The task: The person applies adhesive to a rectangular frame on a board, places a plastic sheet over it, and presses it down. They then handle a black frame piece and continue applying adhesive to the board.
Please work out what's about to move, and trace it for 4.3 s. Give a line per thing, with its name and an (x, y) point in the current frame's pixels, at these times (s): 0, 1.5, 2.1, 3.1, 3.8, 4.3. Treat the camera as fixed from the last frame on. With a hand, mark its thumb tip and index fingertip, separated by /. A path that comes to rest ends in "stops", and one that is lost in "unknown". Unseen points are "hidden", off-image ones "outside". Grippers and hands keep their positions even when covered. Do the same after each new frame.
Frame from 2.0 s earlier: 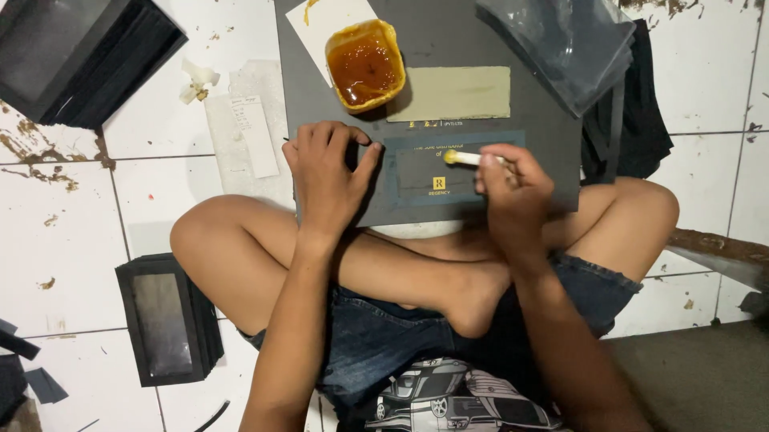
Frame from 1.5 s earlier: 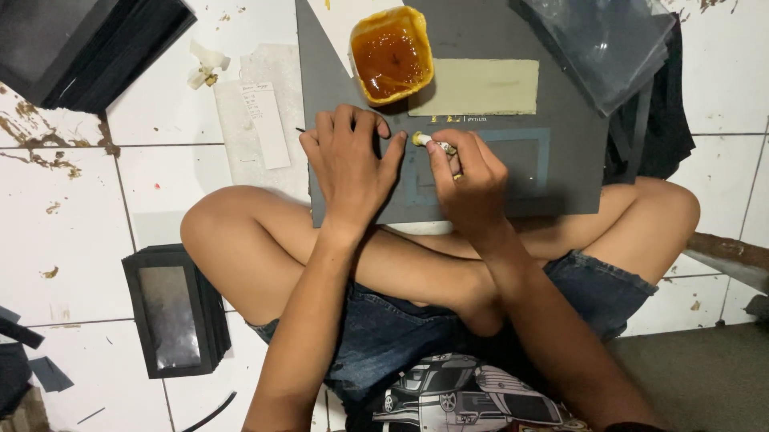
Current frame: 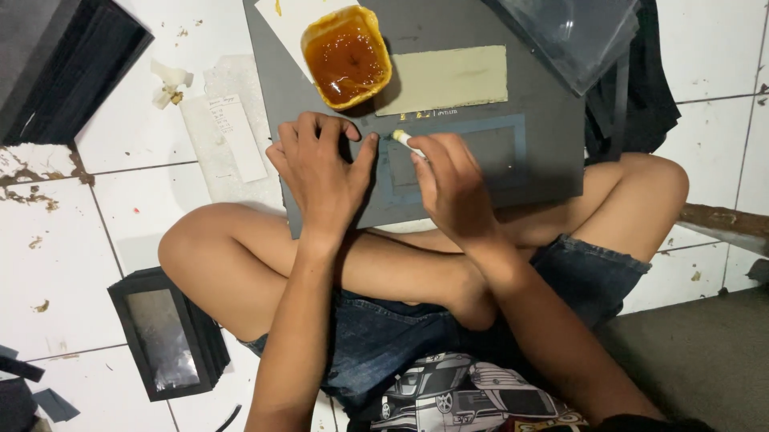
white glue applicator stick with yellow tip: (412, 145) (336, 67) (438, 108) (535, 127) (494, 133) (439, 141)
left hand: (375, 138)/(352, 143) (363, 137)/(344, 135) (372, 140)/(350, 141) (393, 198)/(371, 150) (396, 202)/(378, 153) (394, 205)/(376, 156)
right hand: (416, 157)/(406, 141) (335, 56)/(342, 53) (447, 95)/(447, 98) (532, 130)/(533, 123) (494, 136)/(491, 129) (440, 146)/(435, 137)

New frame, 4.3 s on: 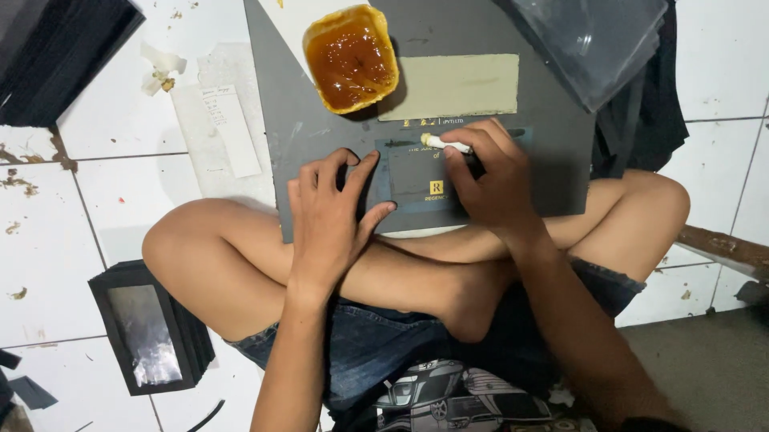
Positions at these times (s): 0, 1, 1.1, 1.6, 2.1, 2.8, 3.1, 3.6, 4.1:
white glue applicator stick with yellow tip: (447, 144) (533, 142) (540, 146) (403, 154) (399, 176) (350, 55) (361, 54) (400, 137) (404, 156)
left hand: (396, 208)/(380, 156) (397, 210)/(365, 178) (396, 210)/(364, 179) (377, 138)/(354, 132) (373, 133)/(354, 133) (364, 141)/(352, 129) (363, 141)/(352, 131) (373, 138)/(356, 138) (372, 136)/(358, 138)
right hand: (447, 150)/(442, 140) (559, 140)/(555, 132) (567, 143)/(561, 137) (399, 156)/(399, 148) (389, 176)/(393, 173) (352, 58)/(349, 45) (361, 49)/(362, 43) (399, 132)/(402, 132) (414, 154)/(408, 152)

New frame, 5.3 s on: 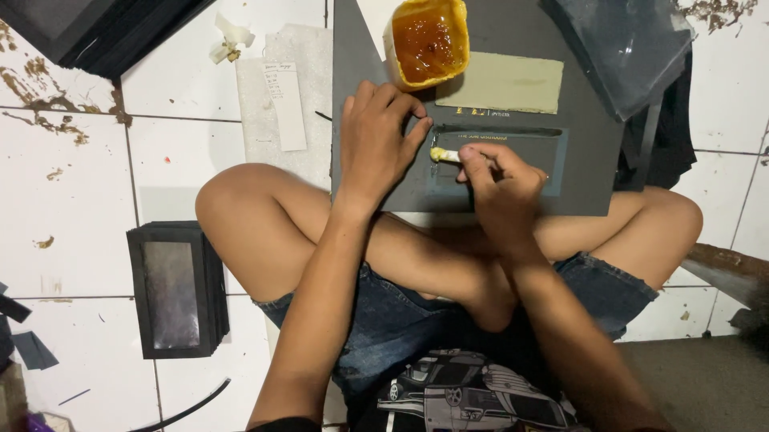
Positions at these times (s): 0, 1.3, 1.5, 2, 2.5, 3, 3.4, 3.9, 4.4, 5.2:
white glue applicator stick with yellow tip: (454, 156) (450, 189) (455, 189) (461, 197) (473, 192) (464, 195) (469, 197) (505, 195) (483, 70) (484, 79)
left hand: (429, 120)/(417, 119) (427, 118)/(420, 113) (426, 119)/(420, 112) (428, 119)/(421, 114) (416, 150)/(416, 138) (425, 191)/(416, 156) (426, 191)/(416, 157) (424, 191)/(417, 157) (402, 146)/(406, 150) (390, 130)/(388, 138)
right hand: (464, 150)/(460, 154) (450, 195)/(453, 186) (461, 193)/(462, 188) (465, 198)/(467, 194) (476, 201)/(478, 191) (462, 202)/(463, 191) (468, 203)/(467, 201) (506, 201)/(508, 196) (485, 76)/(486, 60) (487, 79)/(489, 71)

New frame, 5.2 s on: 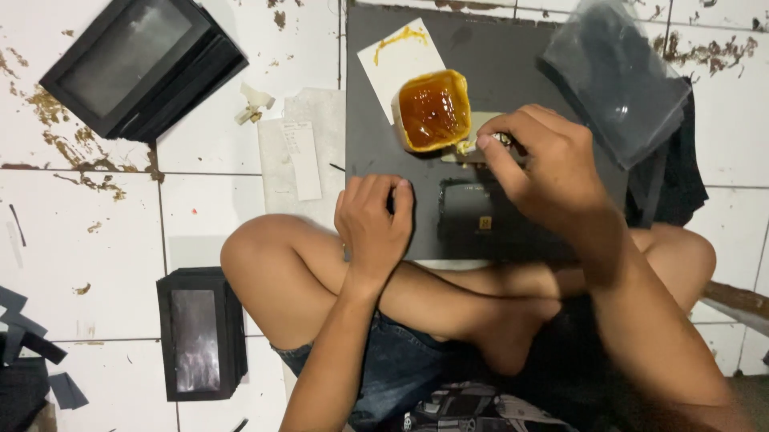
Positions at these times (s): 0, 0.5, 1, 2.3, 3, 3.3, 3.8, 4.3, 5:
white glue applicator stick with yellow tip: (484, 142) (560, 231) (535, 231) (467, 236) (453, 246) (478, 239) (453, 99) (488, 125) (590, 227)
left hand: (403, 184)/(401, 191) (429, 203)/(424, 193) (440, 228)/(435, 194) (428, 217)/(433, 195) (420, 203)/(434, 196) (419, 195)/(432, 188) (411, 194)/(417, 192) (414, 194)/(418, 187) (439, 219)/(437, 192)
right hand: (487, 142)/(488, 135) (579, 223)/(569, 219) (540, 232)/(541, 226) (467, 237)/(462, 231) (456, 261)/(452, 252) (480, 252)/(488, 240) (456, 105)/(455, 92) (491, 126)/(491, 121) (603, 226)/(602, 223)

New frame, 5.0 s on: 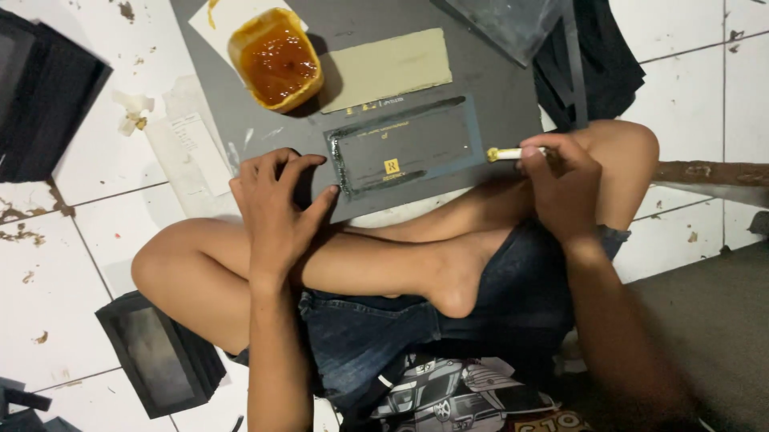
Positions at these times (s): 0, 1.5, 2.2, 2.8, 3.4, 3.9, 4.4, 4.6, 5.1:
white glue applicator stick with yellow tip: (513, 154) (392, 218) (511, 125) (495, 116) (493, 148) (543, 147) (336, 87) (260, 76) (318, 105)
left hand: (338, 190)/(324, 163) (343, 193)/(326, 161) (449, 103)/(446, 93) (460, 99)/(454, 81) (458, 100)/(454, 79) (458, 73)/(457, 75) (335, 170)/(346, 183) (273, 169)/(294, 192) (253, 159)/(279, 182)
right hand: (526, 149)/(524, 146) (400, 224)/(394, 220) (518, 119)/(517, 119) (497, 118)/(503, 111) (488, 149)/(493, 146) (570, 137)/(566, 133) (341, 88)/(335, 74) (258, 77)/(256, 67) (318, 97)/(323, 100)

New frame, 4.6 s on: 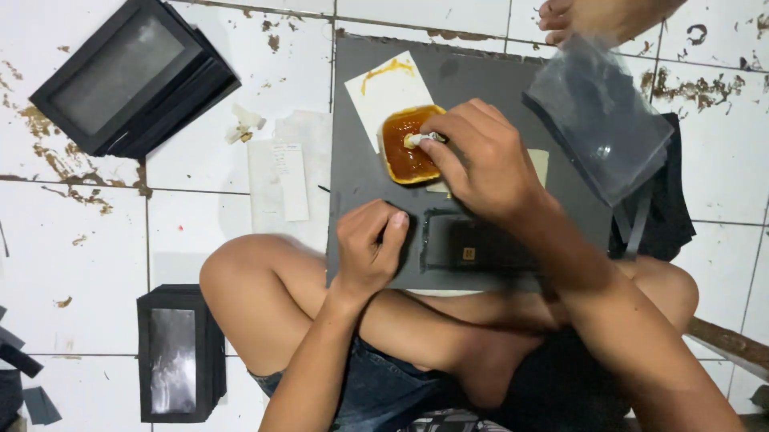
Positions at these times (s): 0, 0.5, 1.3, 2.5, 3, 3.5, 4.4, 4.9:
white glue applicator stick with yellow tip: (424, 138) (458, 172) (579, 248) (554, 252) (577, 250) (560, 220) (599, 267) (556, 208)
left hand: (402, 209)/(404, 232) (386, 196)/(393, 219) (545, 197)/(536, 190) (520, 199)/(524, 187) (525, 193)/(535, 185) (517, 173)/(533, 177) (558, 181)/(552, 183) (360, 234)/(376, 247)
right hand: (423, 138)/(423, 131) (461, 166)/(465, 169) (593, 253)/(591, 245) (550, 251)/(554, 249) (587, 250)/(589, 250) (559, 219)/(564, 220) (617, 276)/(613, 264) (555, 224)/(567, 198)

